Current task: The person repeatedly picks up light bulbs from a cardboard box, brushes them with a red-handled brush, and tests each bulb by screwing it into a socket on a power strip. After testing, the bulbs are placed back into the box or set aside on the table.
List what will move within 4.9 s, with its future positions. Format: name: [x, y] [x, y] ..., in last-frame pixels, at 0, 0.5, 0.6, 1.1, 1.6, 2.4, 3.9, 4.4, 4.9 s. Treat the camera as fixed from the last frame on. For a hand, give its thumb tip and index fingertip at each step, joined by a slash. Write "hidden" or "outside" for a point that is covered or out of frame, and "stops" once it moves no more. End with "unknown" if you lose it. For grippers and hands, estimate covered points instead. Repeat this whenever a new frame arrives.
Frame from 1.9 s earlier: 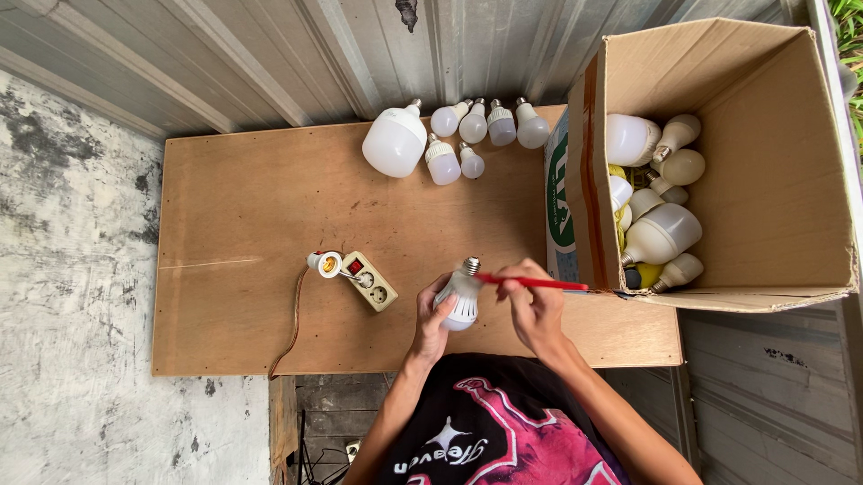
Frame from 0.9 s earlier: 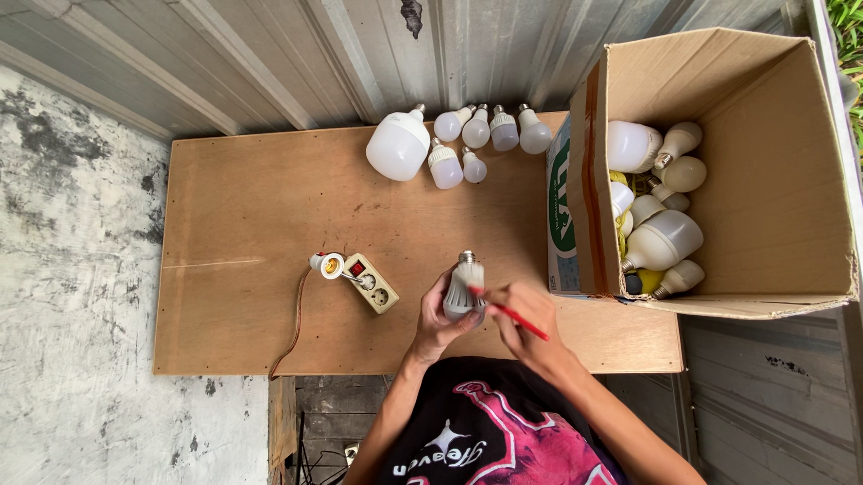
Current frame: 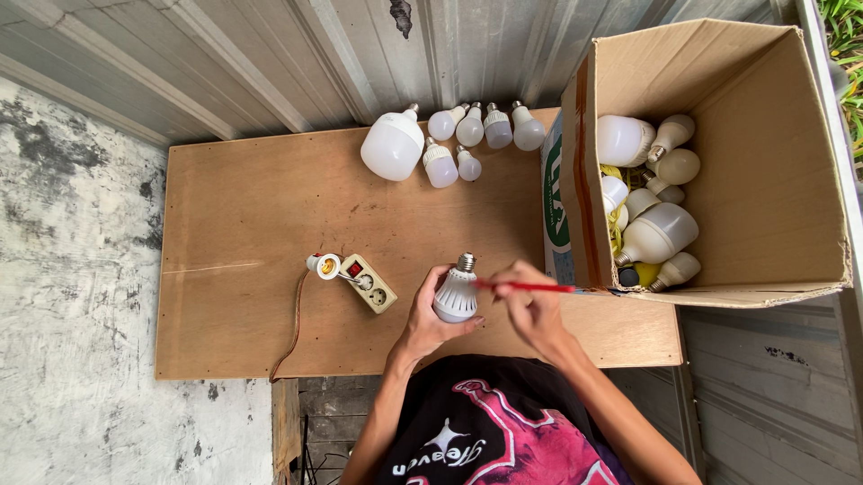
white LED bulb with ribbed neck: [457, 292] [454, 292] [453, 292] [454, 291] [452, 291] [450, 289] [442, 294] [441, 292] [427, 292]
red-handled paintbrush: [515, 286] [491, 313] [504, 288] [488, 314] [485, 321] [513, 274] [462, 236] [487, 253] [492, 280]
left hand: [482, 323]/[461, 271] [474, 325]/[460, 272] [478, 321]/[462, 275] [476, 324]/[466, 276] [479, 319]/[452, 269] [474, 311]/[447, 262] [459, 313]/[441, 269] [464, 310]/[439, 268] [411, 288]/[430, 269]
right hand: [496, 281]/[488, 282] [479, 315]/[475, 314] [491, 288]/[483, 284] [471, 317]/[470, 311] [473, 324]/[469, 318] [504, 270]/[492, 269] [454, 240]/[462, 244] [473, 254]/[470, 260] [483, 279]/[474, 284]

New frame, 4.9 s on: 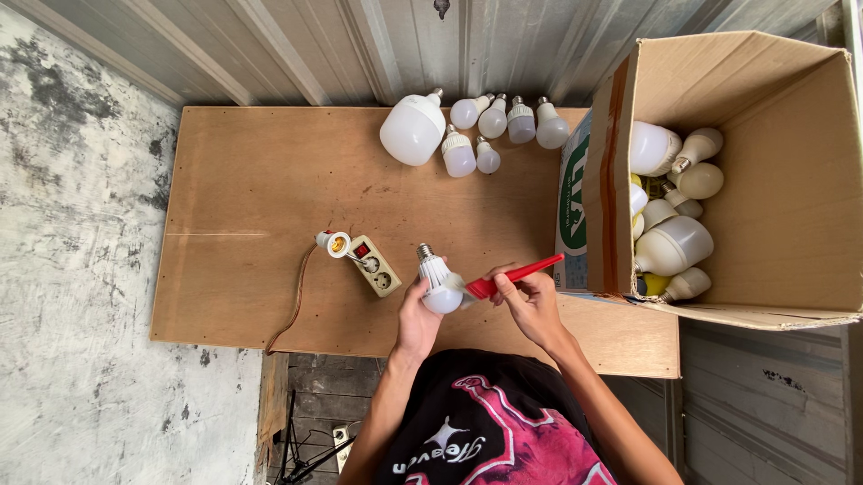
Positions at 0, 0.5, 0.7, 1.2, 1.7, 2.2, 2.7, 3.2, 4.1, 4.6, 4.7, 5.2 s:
red-handled paintbrush: [507, 278] [498, 308] [490, 300] [477, 316] [487, 306] [495, 285] [494, 304] [472, 339] [508, 292] [489, 315] [501, 298] [483, 317]
left hand: [424, 278]/[443, 260] [424, 267]/[450, 266] [421, 263]/[448, 258] [406, 264]/[448, 265] [418, 266]/[455, 262] [426, 268]/[444, 269] [420, 269]/[448, 261] [411, 264]/[442, 259] [424, 269]/[447, 264] stops
right hand: [498, 275]/[488, 280] [483, 307]/[480, 301] [478, 305]/[473, 296] [461, 323]/[460, 315] [472, 301]/[466, 294] [484, 287]/[480, 278] [488, 303]/[485, 303] [467, 342]/[469, 336] [505, 289]/[503, 289] [480, 315]/[481, 316] [494, 297]/[493, 296] [476, 318]/[478, 319]

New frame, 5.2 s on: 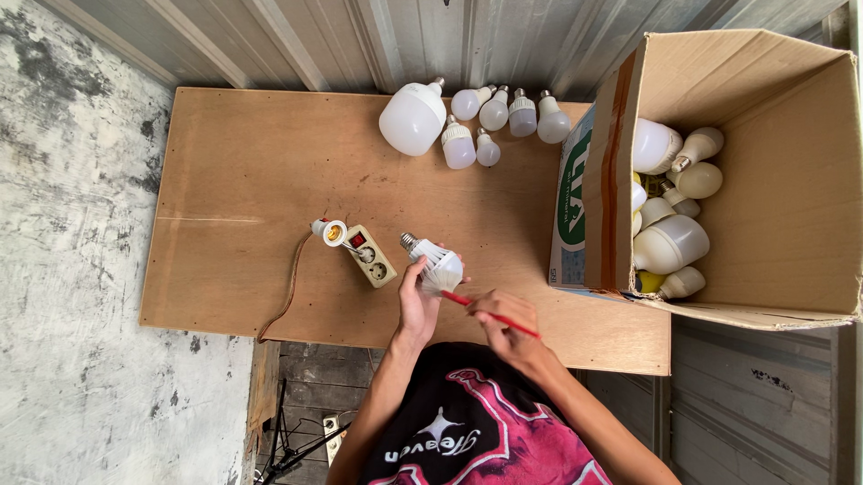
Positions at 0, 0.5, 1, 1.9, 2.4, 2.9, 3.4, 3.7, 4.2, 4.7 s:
red-handled paintbrush: [481, 310] [467, 328] [491, 310] [475, 314] [493, 291] [468, 298] [487, 298] [498, 297] [488, 275] [478, 292]
left hand: [419, 258]/[444, 247] [407, 253]/[449, 260] [409, 254]/[450, 255] [405, 253]/[447, 255] [407, 255]/[448, 252] [413, 254]/[448, 245] [411, 253]/[450, 251] [407, 251]/[447, 252] [405, 254]/[442, 252] [410, 260]/[420, 253]
right hand: [475, 310]/[477, 311] [459, 330]/[463, 326] [482, 311]/[481, 307] [470, 314]/[473, 311] [487, 287]/[483, 286] [458, 295]/[461, 291] [483, 287]/[480, 293] [493, 289]/[490, 292] [483, 272]/[476, 273] [472, 289]/[467, 294]

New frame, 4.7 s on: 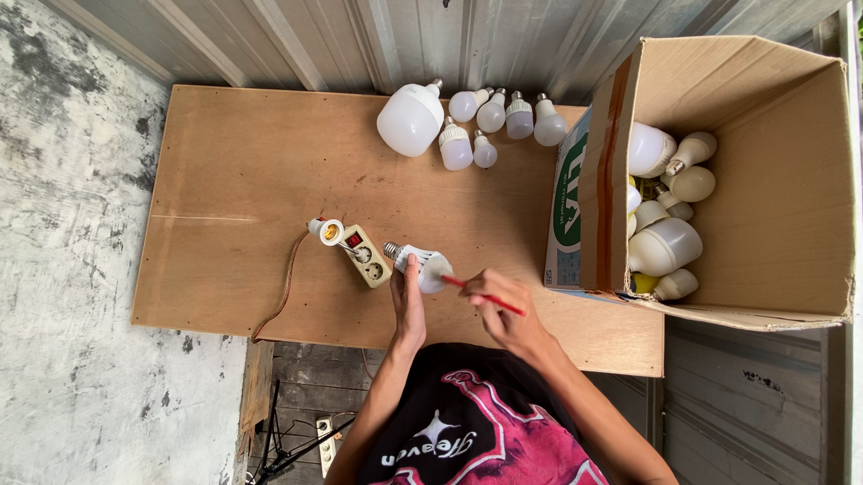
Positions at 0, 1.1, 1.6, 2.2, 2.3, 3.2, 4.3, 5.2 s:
white LED bulb with ribbed neck: [422, 267] [430, 268] [416, 272] [399, 283] [395, 282] [338, 264] [332, 258] [329, 267]
red-handled paintbrush: [476, 292] [489, 289] [505, 272] [502, 270] [499, 270] [477, 283] stops
cream power strip with lamp socket: [356, 252] [356, 252] [356, 252] [356, 252] [356, 252] [330, 246] [329, 253] [325, 254]
left hand: [408, 260]/[418, 254] [408, 254]/[441, 256] [404, 260]/[420, 262] [393, 276]/[397, 273] [388, 277]/[393, 275] [286, 264]/[320, 238] [298, 259]/[321, 244] [296, 256]/[321, 242]
right hand: [470, 289]/[465, 295] [480, 290]/[477, 285] [500, 255]/[502, 269] [496, 257]/[505, 231] [493, 265]/[500, 233] [337, 294]/[327, 250] [304, 262]/[332, 246] [299, 272]/[326, 254]

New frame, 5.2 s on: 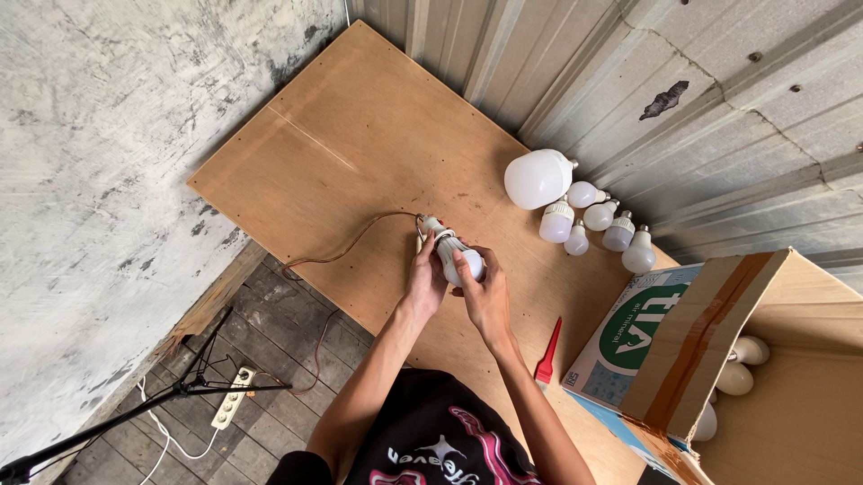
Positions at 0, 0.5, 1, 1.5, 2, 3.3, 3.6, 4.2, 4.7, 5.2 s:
white LED bulb with ribbed neck: [460, 261] [462, 259] [464, 258] [464, 257] [456, 261] [461, 262] [449, 261] [446, 273] [448, 280] [438, 266]
red-handled paintbrush: [549, 354] [549, 354] [549, 354] [549, 354] [549, 354] [549, 354] [554, 363] [532, 344] [479, 296] [481, 328]
cream power strip with lamp socket: [426, 240] [428, 238] [430, 237] [431, 237] [431, 237] [443, 255] [435, 257] [429, 264] [430, 262] [424, 244]
left hand: [428, 231]/[450, 233] [434, 230]/[456, 233] [432, 228]/[452, 226] [435, 227]/[455, 230] [435, 229]/[455, 230] [435, 235]/[452, 237] [430, 259]/[411, 245] [444, 268]/[423, 235] [427, 264]/[406, 232] [445, 257]/[405, 219]
right hand: [453, 253]/[465, 249] [482, 251]/[470, 248] [461, 257]/[478, 242] [443, 276]/[489, 243] [438, 280]/[471, 242] [542, 328]/[565, 315] [551, 353]/[572, 340] [540, 324]/[532, 327] [495, 302]/[486, 296] [492, 343]/[486, 340]

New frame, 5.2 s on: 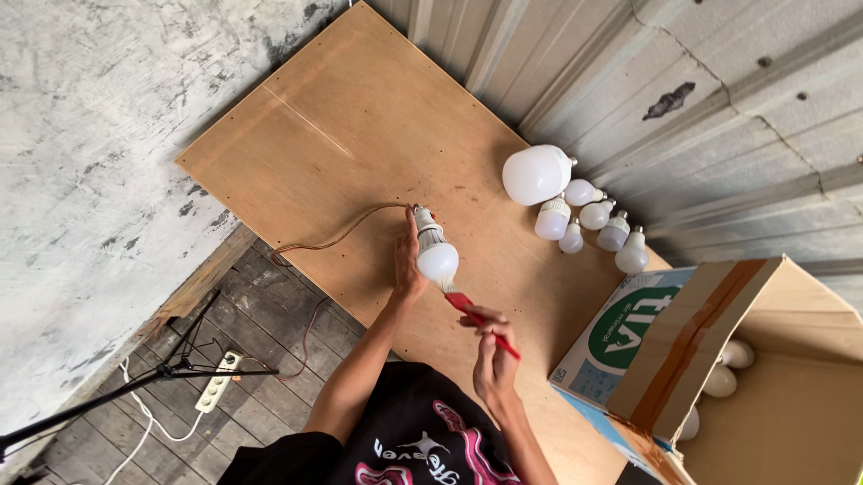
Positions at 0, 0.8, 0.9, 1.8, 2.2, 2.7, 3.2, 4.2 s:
white LED bulb with ribbed neck: [436, 256] [443, 236] [441, 240] [444, 240] [442, 244] [444, 246] [439, 239] [445, 244]
red-handled paintbrush: [479, 319] [492, 294] [484, 280] [493, 297] [532, 288] [530, 297] [510, 308] [500, 239]
left hand: [443, 247]/[405, 207] [419, 230]/[388, 214] [417, 229]/[388, 214] [430, 231]/[398, 206] [453, 241]/[415, 206] [453, 239]/[418, 203] [448, 237]/[409, 205] [444, 234]/[409, 204]
right hand: [488, 335]/[481, 332] [494, 311]/[486, 306] [489, 307]/[482, 301] [507, 297]/[502, 292] [543, 295]/[537, 285] [537, 306]/[529, 298] [512, 313]/[505, 305] [491, 227]/[489, 225]

